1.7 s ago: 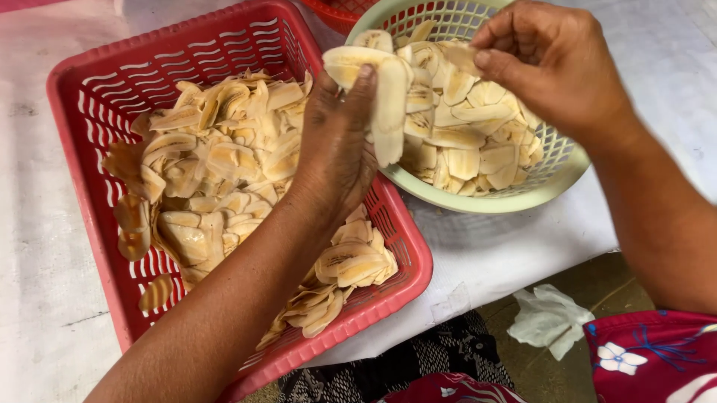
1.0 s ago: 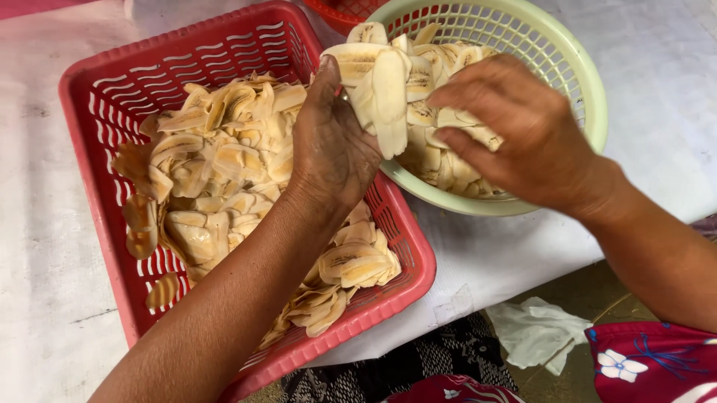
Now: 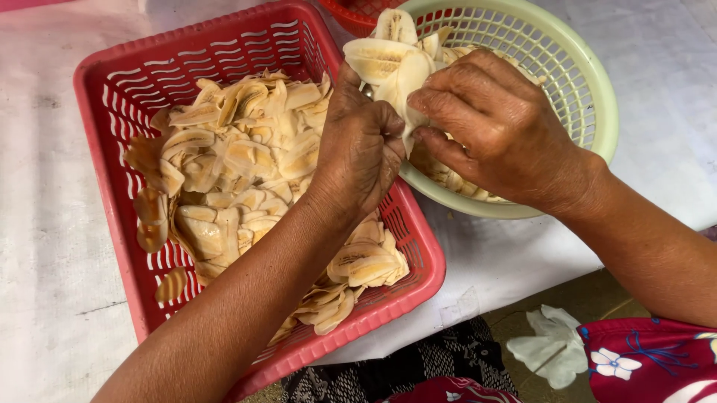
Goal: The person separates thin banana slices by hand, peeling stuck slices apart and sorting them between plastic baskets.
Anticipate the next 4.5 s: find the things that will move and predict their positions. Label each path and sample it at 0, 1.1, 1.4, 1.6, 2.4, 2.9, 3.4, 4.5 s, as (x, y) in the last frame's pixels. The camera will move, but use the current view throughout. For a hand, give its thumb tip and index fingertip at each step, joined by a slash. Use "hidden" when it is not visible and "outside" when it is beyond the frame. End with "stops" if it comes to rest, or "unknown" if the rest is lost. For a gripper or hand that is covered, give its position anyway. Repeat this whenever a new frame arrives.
small bunch of banana slices: (392, 69) (365, 78) (385, 76) (411, 81) (390, 72) (381, 69) (407, 76) (427, 114)
left hand: (394, 119)/(384, 44) (371, 115)/(350, 51) (385, 117)/(375, 51) (400, 122)/(400, 44) (390, 100)/(380, 44) (379, 96)/(374, 45) (370, 65)/(399, 46) (382, 74)/(420, 70)
right hand: (424, 130)/(420, 100) (490, 72)/(485, 65) (507, 57)/(492, 21) (480, 71)/(471, 38) (510, 53)/(511, 44) (537, 49)/(526, 27) (450, 121)/(445, 80) (433, 155)/(430, 107)

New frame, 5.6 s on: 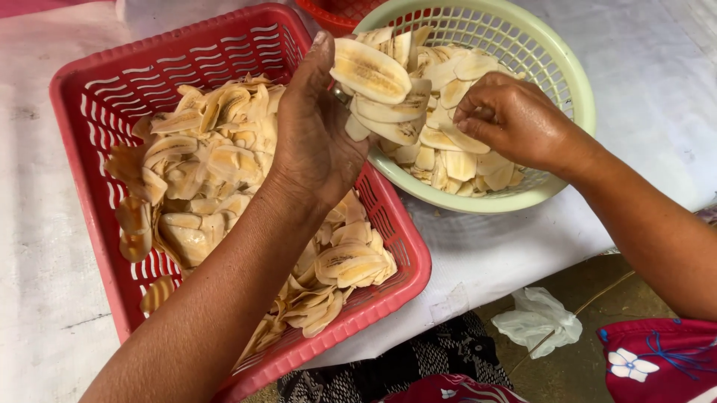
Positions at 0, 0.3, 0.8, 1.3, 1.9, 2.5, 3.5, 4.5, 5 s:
small bunch of banana slices: (381, 87) (391, 92) (395, 97) (371, 91) (386, 85) (411, 116) (429, 139) (395, 88) (395, 98)
left hand: (318, 47)/(360, 42) (340, 60)/(379, 59) (394, 122)/(394, 64) (354, 117)/(350, 56) (371, 96)/(373, 45) (396, 123)/(400, 64) (418, 148)/(434, 88) (369, 109)/(337, 44) (411, 106)/(359, 31)
right hand: (464, 126)/(462, 118) (472, 99)/(463, 75) (433, 107)/(418, 86) (484, 16)/(475, 26) (441, 141)/(433, 122) (476, 61)/(472, 51) (476, 78)/(459, 52) (438, 75)/(442, 48) (409, 101)/(426, 79)

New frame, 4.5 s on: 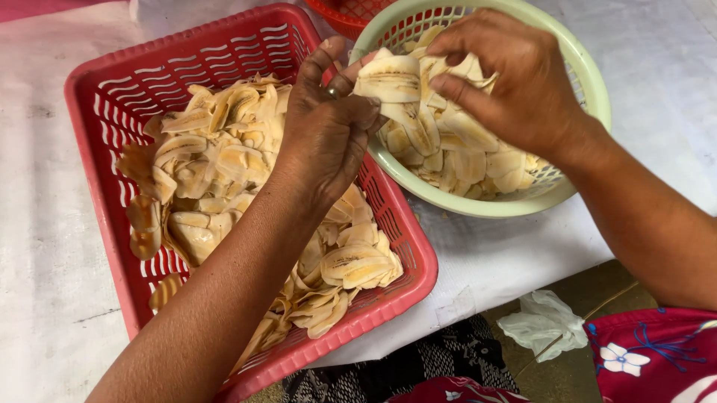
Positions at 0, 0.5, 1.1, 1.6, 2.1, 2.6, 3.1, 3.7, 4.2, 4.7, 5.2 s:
small bunch of banana slices: (394, 90) (393, 99) (361, 77) (392, 72) (422, 88) (383, 42) (413, 165) hidden hidden hidden hidden
left hand: (368, 110)/(337, 46) (410, 107)/(357, 34) (340, 97)/(308, 34) (353, 99)/(316, 18) (421, 107)/(409, 77) (346, 23)/(352, 21) (416, 137)/(422, 126) (468, 62)/(488, 34) (499, 54)/(519, 46) (329, 76)/(322, 64) (327, 173)/(320, 83)
right hand: (438, 76)/(441, 49) (408, 103)/(425, 80) (437, 87)/(428, 56) (455, 71)/(452, 59) (444, 90)/(427, 72) (508, 91)/(496, 80) (505, 154)/(490, 146) (585, 110)/(585, 94) (575, 117)/(583, 99) (593, 116)/(599, 110) (538, 112)/(546, 102)

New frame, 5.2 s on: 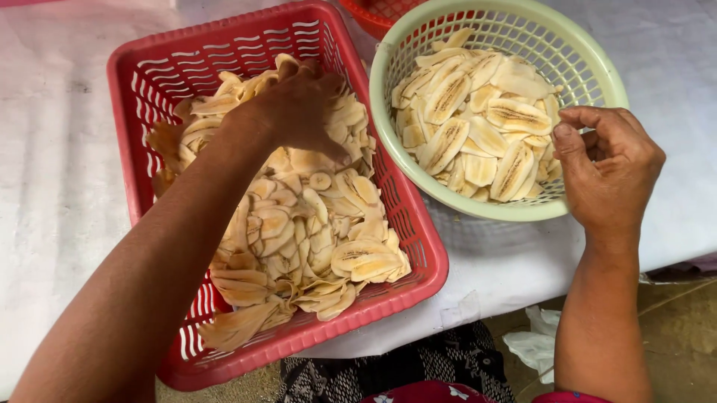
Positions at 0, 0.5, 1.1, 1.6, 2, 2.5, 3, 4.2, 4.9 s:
large bunch of banana slices: hidden (278, 124) (287, 110) (250, 54) (313, 110) (247, 86) (259, 106) (208, 89) (419, 54)
left hand: (341, 169)/(341, 79) (316, 127)/(321, 81) (316, 95)/(325, 81) (238, 32)/(246, 20) (315, 137)/(316, 86) (270, 95)/(251, 29) (269, 87)/(270, 69) (197, 24)/(231, 21) outside
right hand: (559, 121)/(568, 111) (550, 130)/(556, 122) (548, 133)/(554, 126) (550, 135)/(558, 127) (548, 137)/(555, 129) (545, 137)/(552, 128) (529, 136)/(539, 115) (324, 203)/(315, 200) (475, 76)/(468, 26)

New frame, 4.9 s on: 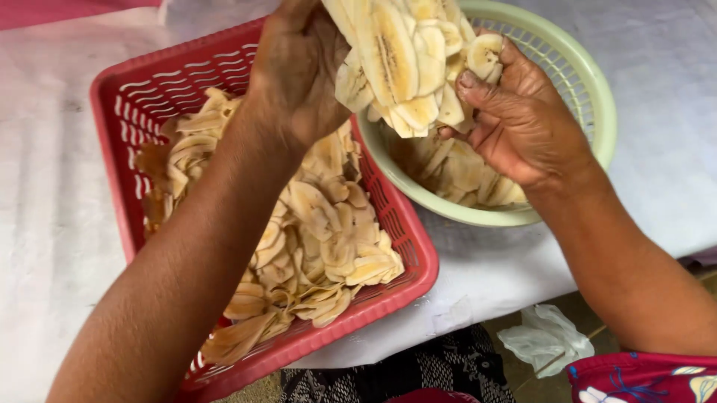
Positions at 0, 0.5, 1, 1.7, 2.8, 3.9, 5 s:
large bunch of banana slices: (409, 62) (426, 95) (440, 78) (574, 38) (573, 46) (578, 43) (560, 50)
left hand: outside (334, 41)/(435, 35) (351, 33)/(427, 5) (506, 9)/(501, 17) (543, 63)/(575, 58) (542, 79)/(597, 52) (436, 148)/(436, 113)
right hand: (464, 81)/(456, 33) (479, 57)/(456, 55) outside/(478, 6) (709, 22)/outside (662, 21)/(574, 4) (662, 14)/(562, 11) (679, 4)/outside

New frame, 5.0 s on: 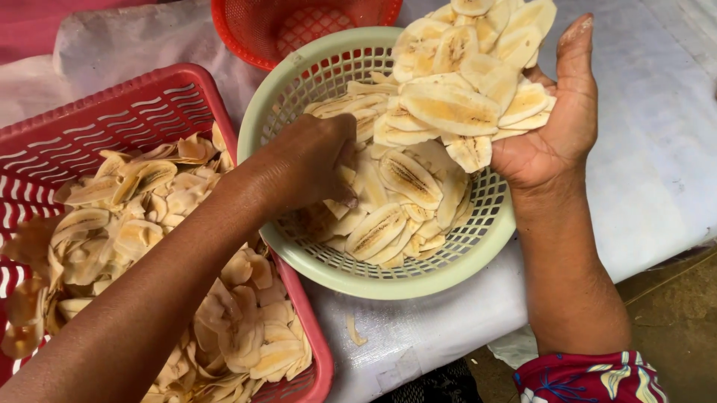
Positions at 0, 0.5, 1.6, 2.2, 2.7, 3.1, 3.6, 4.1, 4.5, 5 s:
large bunch of banana slices: (470, 81) (474, 80) (477, 84) (476, 74) (490, 58) (484, 71) (501, 67) (511, 73) (505, 73) (483, 66)
left hand: (348, 199)/(345, 158) (342, 96)/(349, 82) (403, 9)/(408, 6) (323, 82)/(336, 88) (459, 118)/(482, 108) unknown
right hand: (597, 23)/(480, 4) (598, 25)/(481, 4) (588, 24)/(477, 5) (594, 30)/(487, 4) (595, 29)/(498, 9) (608, 35)/(505, 1) (624, 36)/outside (612, 26)/outside (606, 26)/(482, 14) (599, 26)/(485, 14)

